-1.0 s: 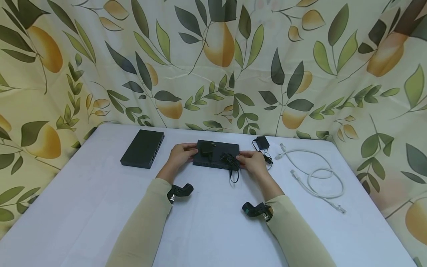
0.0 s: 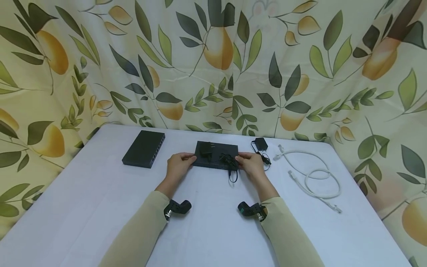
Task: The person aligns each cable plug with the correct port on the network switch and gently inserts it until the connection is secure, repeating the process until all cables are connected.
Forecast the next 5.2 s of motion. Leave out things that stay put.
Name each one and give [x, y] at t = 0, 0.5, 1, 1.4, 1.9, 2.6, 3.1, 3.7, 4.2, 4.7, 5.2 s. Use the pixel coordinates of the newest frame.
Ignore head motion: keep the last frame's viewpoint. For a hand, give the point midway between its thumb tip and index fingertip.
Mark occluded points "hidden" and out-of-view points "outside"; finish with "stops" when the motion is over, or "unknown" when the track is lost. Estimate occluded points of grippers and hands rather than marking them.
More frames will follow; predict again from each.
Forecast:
black network switch with power adapter on top: [216, 155] [216, 155] [219, 158] [218, 158] [217, 158] [218, 162] [216, 163] [214, 164] [212, 165] stops
left hand: [203, 156] [202, 157] [203, 153] [203, 153] [203, 155] [205, 150] stops
right hand: [244, 155] [245, 158] [245, 166] [250, 153] [246, 155] [244, 167] [240, 173] [236, 177] [233, 180] [235, 172] [234, 150]

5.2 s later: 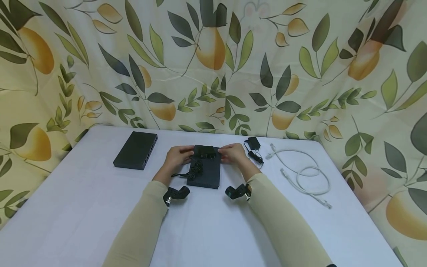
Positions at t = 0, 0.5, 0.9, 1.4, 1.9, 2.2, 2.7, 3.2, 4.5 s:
left hand: [201, 149] [194, 152] [173, 167] [191, 181] [197, 181] [195, 180] [190, 173] stops
right hand: [227, 150] [227, 151] [227, 152] [227, 151] [227, 152] [227, 152] [232, 158] [232, 151] [232, 155]

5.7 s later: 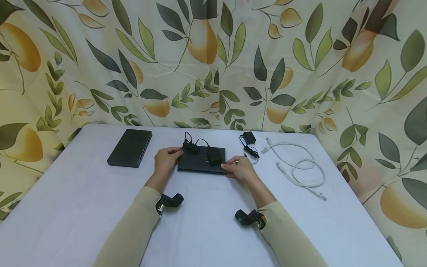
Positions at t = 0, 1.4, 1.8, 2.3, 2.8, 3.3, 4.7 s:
black network switch with power adapter on top: [202, 160] [203, 158] [205, 151] [206, 149] stops
right hand: [231, 166] [232, 162] [233, 154] [234, 150] [244, 152] [275, 151] [286, 166]

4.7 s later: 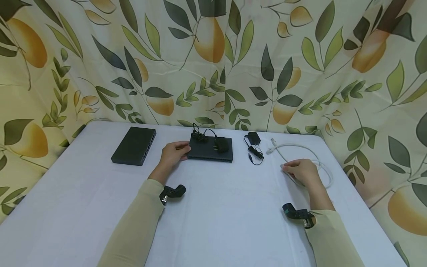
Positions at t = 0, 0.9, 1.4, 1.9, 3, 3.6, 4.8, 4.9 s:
white looped ethernet cable: [314, 182] [294, 193] [285, 194] [277, 194] [259, 194] [249, 193] [233, 189] [232, 189]
right hand: [291, 168] [279, 172] [272, 173] [265, 173] [246, 173] [236, 172] [219, 170] [218, 170]

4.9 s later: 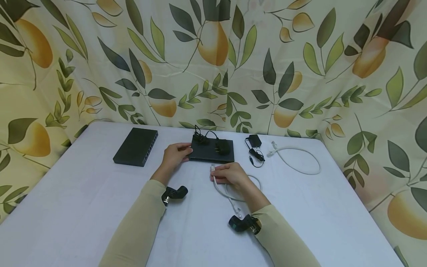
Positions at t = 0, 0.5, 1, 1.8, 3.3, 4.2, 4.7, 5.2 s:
white looped ethernet cable: [234, 191] [230, 189] [227, 188] [224, 187] stops
right hand: [220, 172] [215, 171] [212, 167] [211, 166] [210, 165] [211, 166] [225, 157] [241, 151]

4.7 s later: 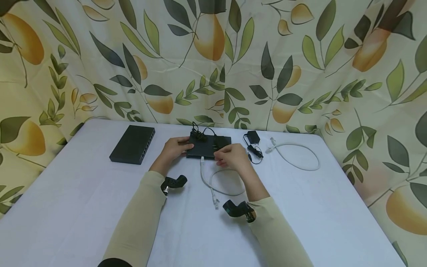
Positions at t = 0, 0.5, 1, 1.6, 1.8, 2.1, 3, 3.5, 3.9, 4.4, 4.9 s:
black network switch with power adapter on top: [209, 148] [209, 147] [208, 147] [204, 146] [200, 146] [193, 145] [187, 144] stops
black network switch: [133, 145] [133, 145] [133, 145] [133, 145] [133, 145] [133, 145] [133, 145] [132, 144] [132, 145] [133, 153] [133, 163]
white looped ethernet cable: [221, 184] [221, 184] [221, 184] [216, 181] [211, 181] [205, 179] [196, 178] stops
left hand: [199, 141] [199, 141] [199, 141] [194, 140] [190, 139] [183, 139] [155, 125] [131, 137] [131, 138] [131, 146] [131, 156]
right hand: [223, 154] [239, 148] [238, 152] [232, 152] [228, 151] [222, 150] [214, 149] stops

